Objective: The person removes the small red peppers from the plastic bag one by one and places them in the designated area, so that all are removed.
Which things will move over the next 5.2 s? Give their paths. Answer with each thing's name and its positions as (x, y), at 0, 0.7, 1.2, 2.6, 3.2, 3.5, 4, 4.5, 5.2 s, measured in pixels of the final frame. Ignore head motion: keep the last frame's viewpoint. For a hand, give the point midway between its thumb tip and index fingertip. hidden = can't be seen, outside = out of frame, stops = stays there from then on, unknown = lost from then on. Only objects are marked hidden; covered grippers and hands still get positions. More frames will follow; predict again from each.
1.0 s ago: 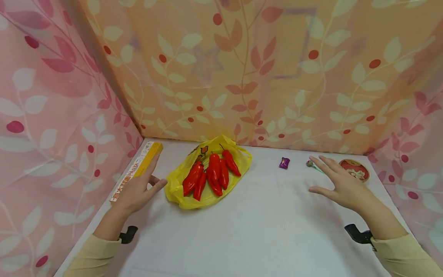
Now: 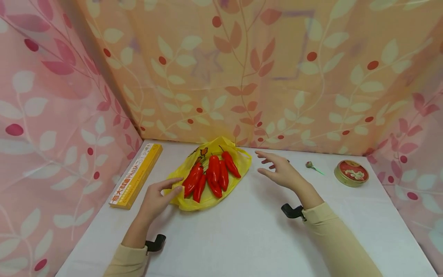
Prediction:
red pepper: (230, 164) (230, 164) (230, 163) (266, 183) (300, 190) (313, 198) (333, 204) (342, 213) (343, 212)
right hand: (256, 162) (228, 159) (223, 160) (260, 171) (296, 175) (310, 184) (329, 191) (339, 199) (343, 190)

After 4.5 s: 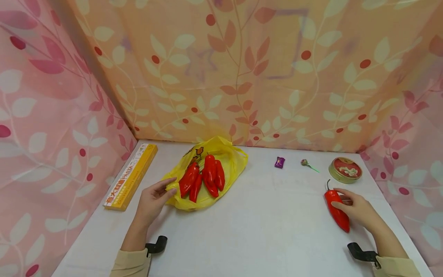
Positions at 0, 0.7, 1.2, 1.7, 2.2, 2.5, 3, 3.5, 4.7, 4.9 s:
red pepper: (210, 169) (210, 169) (210, 169) (210, 169) (210, 169) (210, 169) (210, 169) (211, 167) (228, 180) (238, 180)
right hand: (334, 196) (338, 187) (311, 171) (279, 168) (253, 166) (237, 163) (214, 159) (205, 160) (223, 169) (232, 169)

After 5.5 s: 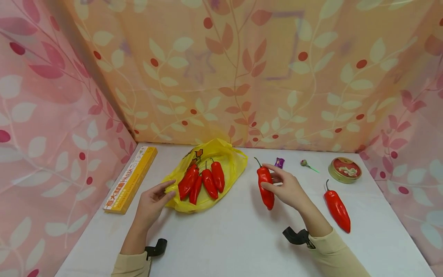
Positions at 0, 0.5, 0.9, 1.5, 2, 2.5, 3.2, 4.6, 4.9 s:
red pepper: (266, 188) (299, 198) (320, 203) (324, 209) (328, 210) stops
right hand: (262, 174) (295, 185) (316, 192) (321, 198) (323, 199) (321, 198) (289, 176) (220, 166) (215, 167)

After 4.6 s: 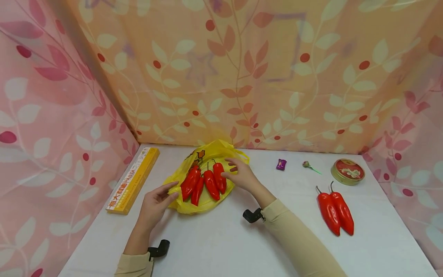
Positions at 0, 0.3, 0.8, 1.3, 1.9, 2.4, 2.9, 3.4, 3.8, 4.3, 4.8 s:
red pepper: (219, 178) (219, 178) (220, 177) (227, 179) (244, 186) (266, 192) (290, 200) (313, 207) (316, 209) (318, 212) (318, 212)
right hand: (222, 167) (217, 168) (215, 169) (220, 170) (236, 174) (261, 178) (285, 185) (308, 194) (312, 197) stops

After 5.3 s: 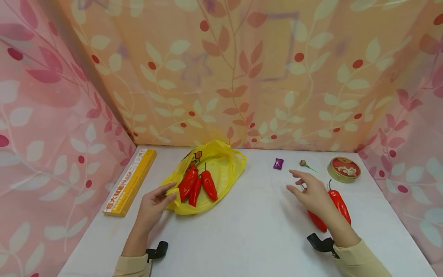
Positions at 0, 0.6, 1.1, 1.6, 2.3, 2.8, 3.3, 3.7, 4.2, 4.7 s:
red pepper: (209, 185) (209, 185) (209, 185) (209, 185) (209, 187) (221, 185) (244, 187) (267, 192) (292, 204) (301, 211)
right hand: (288, 180) (257, 172) (229, 173) (209, 173) (203, 178) (214, 175) (238, 174) (261, 179) (286, 191) (295, 199)

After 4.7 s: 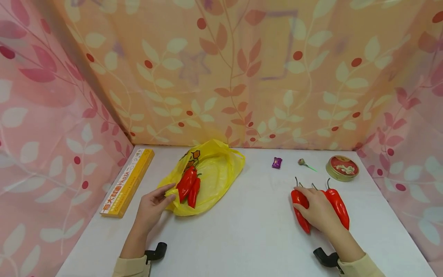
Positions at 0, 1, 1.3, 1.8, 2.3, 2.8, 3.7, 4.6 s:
red pepper: (187, 184) (187, 184) (187, 184) (187, 184) (187, 184) (187, 184) (187, 185) (211, 177)
right hand: (294, 199) (296, 196) (289, 186) (253, 174) (221, 169) (198, 169) (187, 172) (205, 164)

